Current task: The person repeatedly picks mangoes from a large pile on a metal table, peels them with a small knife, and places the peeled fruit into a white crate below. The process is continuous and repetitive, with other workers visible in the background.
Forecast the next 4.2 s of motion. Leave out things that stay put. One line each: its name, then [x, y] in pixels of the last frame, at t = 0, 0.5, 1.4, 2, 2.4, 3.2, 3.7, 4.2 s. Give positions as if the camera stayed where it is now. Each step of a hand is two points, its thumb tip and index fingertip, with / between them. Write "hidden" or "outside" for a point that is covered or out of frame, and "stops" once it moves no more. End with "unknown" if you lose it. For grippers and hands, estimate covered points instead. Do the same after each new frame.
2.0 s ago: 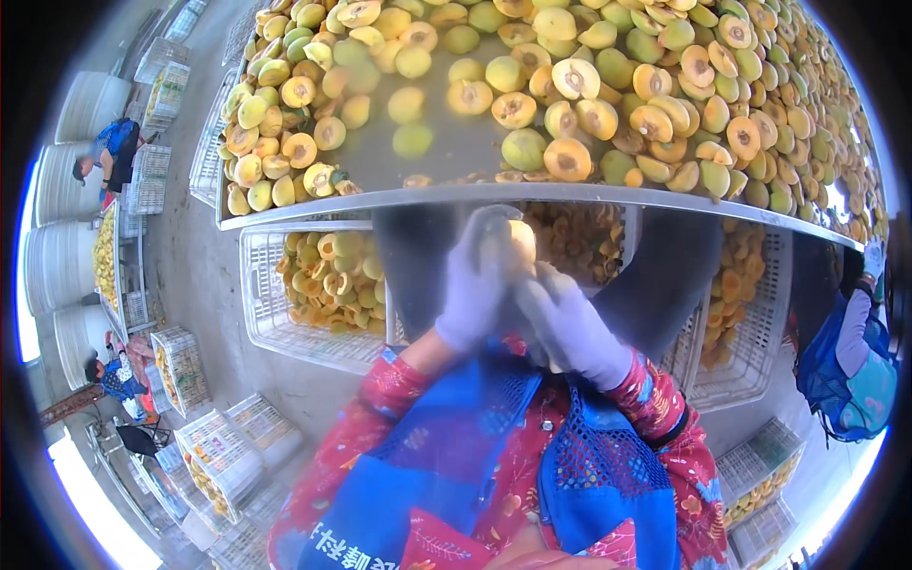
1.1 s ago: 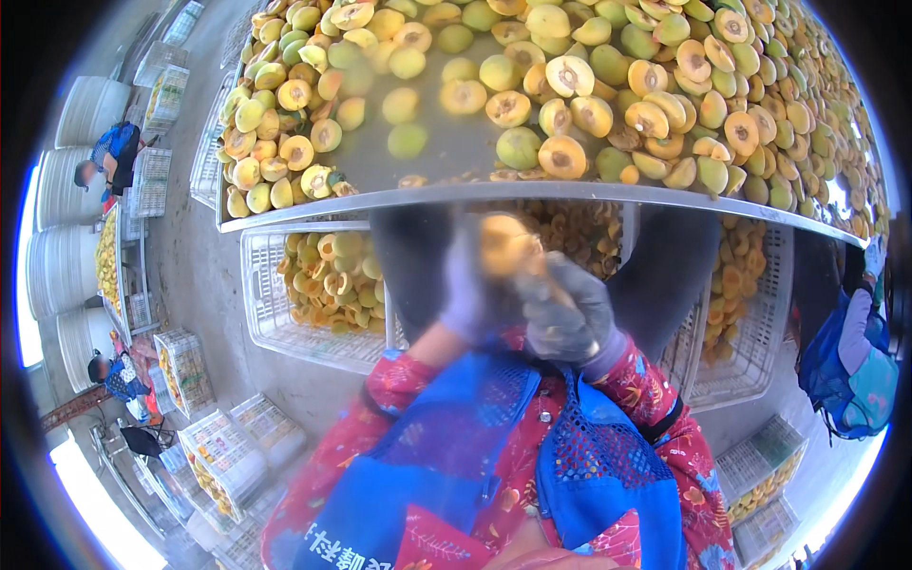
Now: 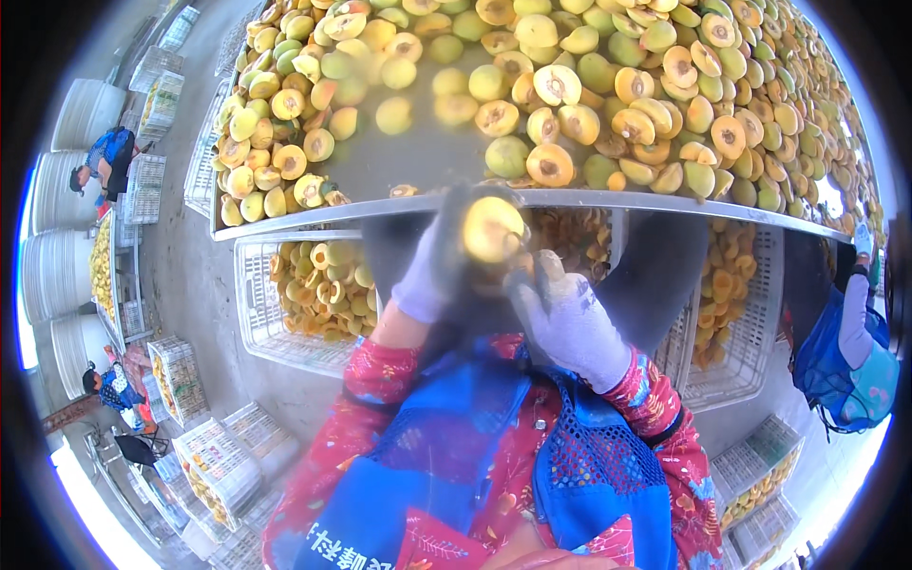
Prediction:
small wooden-handled pitting knife: [529, 266] [543, 309] [586, 248] [595, 283] [569, 268] hidden hidden hidden
green-skinned fruit half: [492, 228] [514, 246] [449, 255] hidden hidden hidden hidden hidden
orange fruit half: [550, 165] [550, 165] [550, 165] [556, 170] [542, 216] [621, 353] [616, 342] [588, 352]
left hand: [465, 193]/[507, 210] [502, 234]/[511, 223] [427, 259]/[420, 242] [552, 169]/[550, 134] [538, 227]/[538, 197] [606, 348]/[617, 332] [608, 337]/[616, 318] [577, 349]/[583, 329]
right hand: [518, 292]/[527, 273] [522, 302]/[510, 277] [608, 243]/[591, 257] [599, 268]/[577, 291] [554, 297]/[558, 283] [592, 372]/[570, 362] [586, 368]/[565, 359] [567, 411]/[546, 407]

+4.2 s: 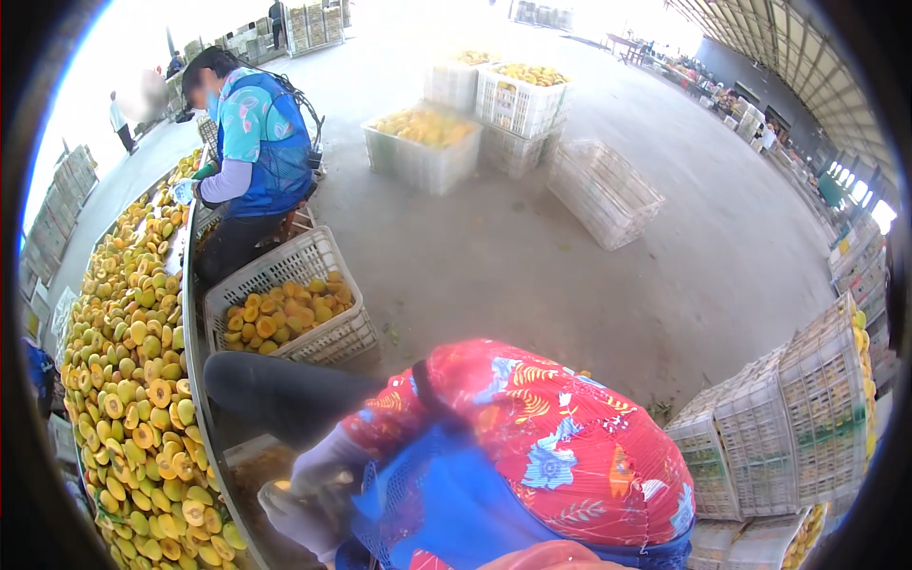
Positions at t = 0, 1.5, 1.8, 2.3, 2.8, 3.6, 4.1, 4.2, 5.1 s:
small wooden-handled pitting knife: hidden [276, 499] [281, 499] [242, 528] [268, 529] [280, 507] [285, 515] [285, 520] [295, 506]
green fruit half with leaves: [233, 551] [233, 551] [226, 546] [246, 544] [263, 545] [266, 526] [281, 537] [271, 536] hidden
left hand: [290, 489]/[278, 490] outside [228, 542]/[223, 559] [258, 540]/[237, 548] [268, 539]/[252, 548] [265, 527]/[260, 521] [281, 547]/[274, 542] [266, 546]/[264, 536] outside
right hand: [296, 498]/[305, 512] [263, 504]/[276, 510] [264, 506]/[282, 510] [258, 529]/[243, 524] [287, 536]/[271, 536] [267, 520]/[276, 518] [273, 527]/[281, 520] [275, 528]/[281, 522] [283, 512]/[297, 523]

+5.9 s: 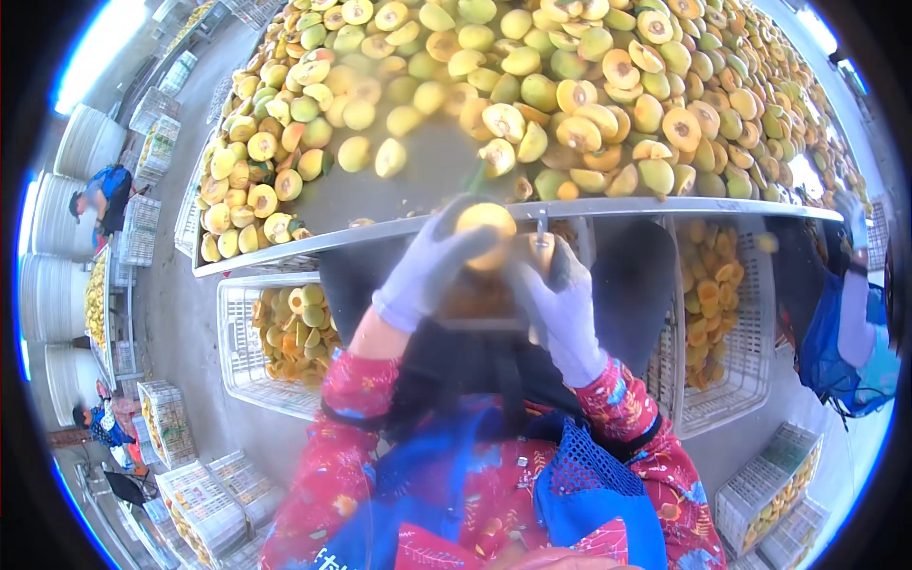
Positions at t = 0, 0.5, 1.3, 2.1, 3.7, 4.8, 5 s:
small wooden-handled pitting knife: [542, 248] [530, 306] [532, 353] [517, 334] hidden hidden [563, 317]
yellow fruit half: [484, 235] [495, 278] [504, 296] hidden hidden hidden hidden
yellow fruit half: [390, 157] [390, 157] [390, 157] [390, 157] [548, 305] [575, 270] hidden
left hand: [493, 229]/[497, 204] [481, 255]/[496, 248] [487, 286]/[505, 279] [314, 284]/[296, 271] [531, 284]/[533, 293] [571, 292]/[566, 269] [563, 278]/[557, 253]
right hand: [516, 265]/[523, 253] [512, 330]/[523, 309] [518, 313]/[514, 346] [511, 301]/[480, 306] [547, 331]/[521, 353] [543, 310]/[528, 315] [533, 304]/[521, 308]

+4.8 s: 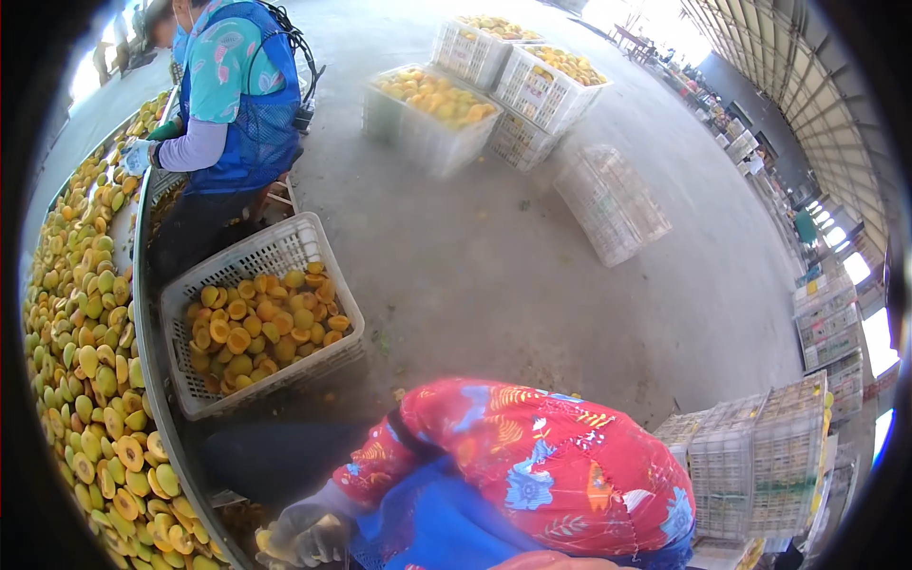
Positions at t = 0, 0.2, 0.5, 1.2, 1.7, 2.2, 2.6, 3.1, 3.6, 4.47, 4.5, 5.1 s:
small wooden-handled pitting knife: hidden [298, 545] [334, 534] outside outside [361, 565] outside outside [333, 563] outside outside [360, 568]
left hand: [283, 527]/[272, 524] [278, 532]/[266, 531] outside outside outside outside outside outside outside outside outside outside
right hand: [299, 569]/outside outside [303, 540]/[326, 552] outside outside outside outside outside outside outside outside outside

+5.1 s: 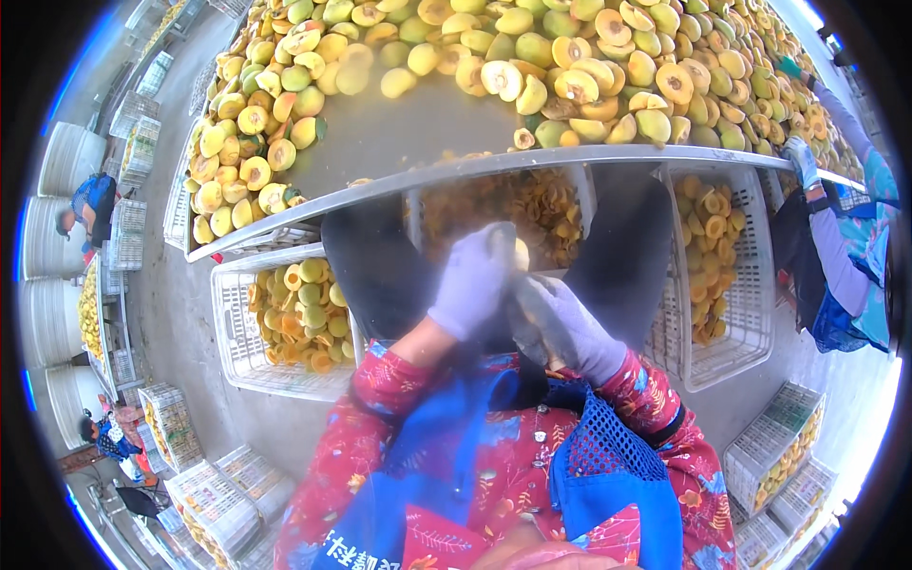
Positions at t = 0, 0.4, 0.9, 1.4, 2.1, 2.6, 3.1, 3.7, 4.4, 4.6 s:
small wooden-handled pitting knife: [539, 331] [542, 294] [534, 283] [582, 267] [524, 258] [539, 308] [541, 323] [535, 323] [533, 290] [541, 282]
pale yellow fruit half: [502, 80] [502, 80] [502, 80] [498, 114] [507, 227] [515, 249] [519, 264] [518, 258] hidden hidden
left hand: [505, 240]/[507, 229] [507, 237]/[507, 228] [409, 127]/[395, 95] [503, 104]/[497, 103] [503, 226]/[503, 206] [507, 241]/[502, 234] [511, 250]/[525, 248] [509, 246]/[516, 249] [361, 168]/[336, 153] [466, 82]/[447, 54]
right hand: [515, 292]/[512, 312] [534, 257]/[529, 287] [527, 253]/[500, 261] [573, 244]/[555, 261] [515, 292]/[523, 266] [520, 269]/[517, 298] [525, 276]/[524, 310] [504, 288]/[510, 314] [511, 256]/[496, 281] [530, 249]/[504, 271]

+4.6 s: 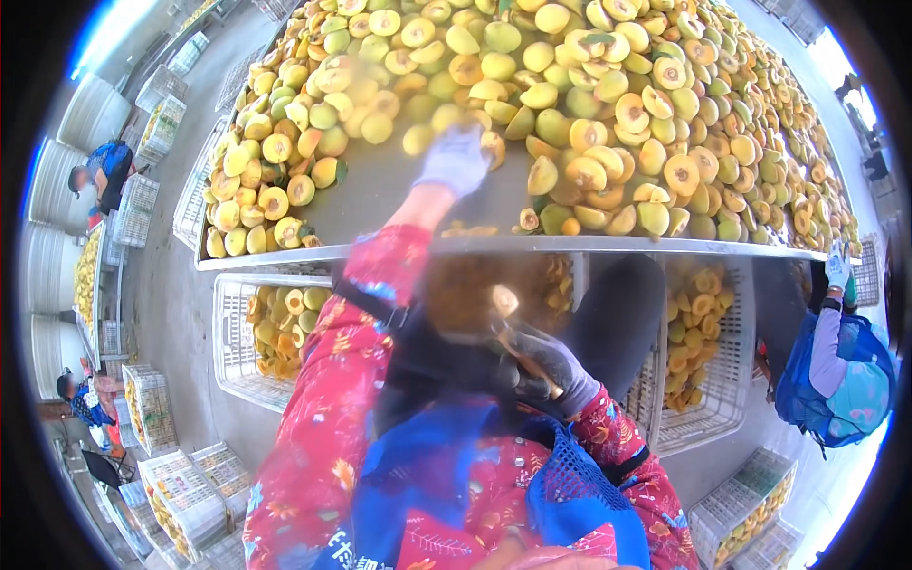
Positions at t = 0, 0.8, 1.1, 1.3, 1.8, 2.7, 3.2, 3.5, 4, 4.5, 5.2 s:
small wooden-handled pitting knife: [524, 358] [503, 312] [515, 348] [518, 347] [537, 305] [525, 321] [471, 272] [473, 292] [475, 302] stops
yellow fruit half: hidden [488, 287] [497, 293] [502, 301] [422, 289] hidden hidden hidden hidden hidden hidden
yellow fruit half: hidden hidden hidden hidden hidden [379, 158] [443, 249] [455, 278] [459, 287] [470, 281] [462, 282]
left hand: [487, 153]/[474, 121] [484, 285]/[480, 246] [482, 287]/[495, 274] [489, 302]/[503, 283] [405, 278]/[405, 267] [378, 159]/[366, 145] [421, 250]/[433, 223] [438, 280]/[435, 242] [451, 284]/[450, 258] [464, 282]/[459, 260] [470, 284]/[452, 252]
right hand: [518, 329]/[493, 341] [490, 323]/[500, 321] [505, 311]/[496, 344] [515, 313]/[509, 350] [555, 287]/[516, 297] [528, 294]/[502, 301] [468, 302]/[473, 279] [455, 314]/[477, 306] [459, 323]/[478, 312] [469, 326]/[472, 304] [472, 325]/[479, 311]

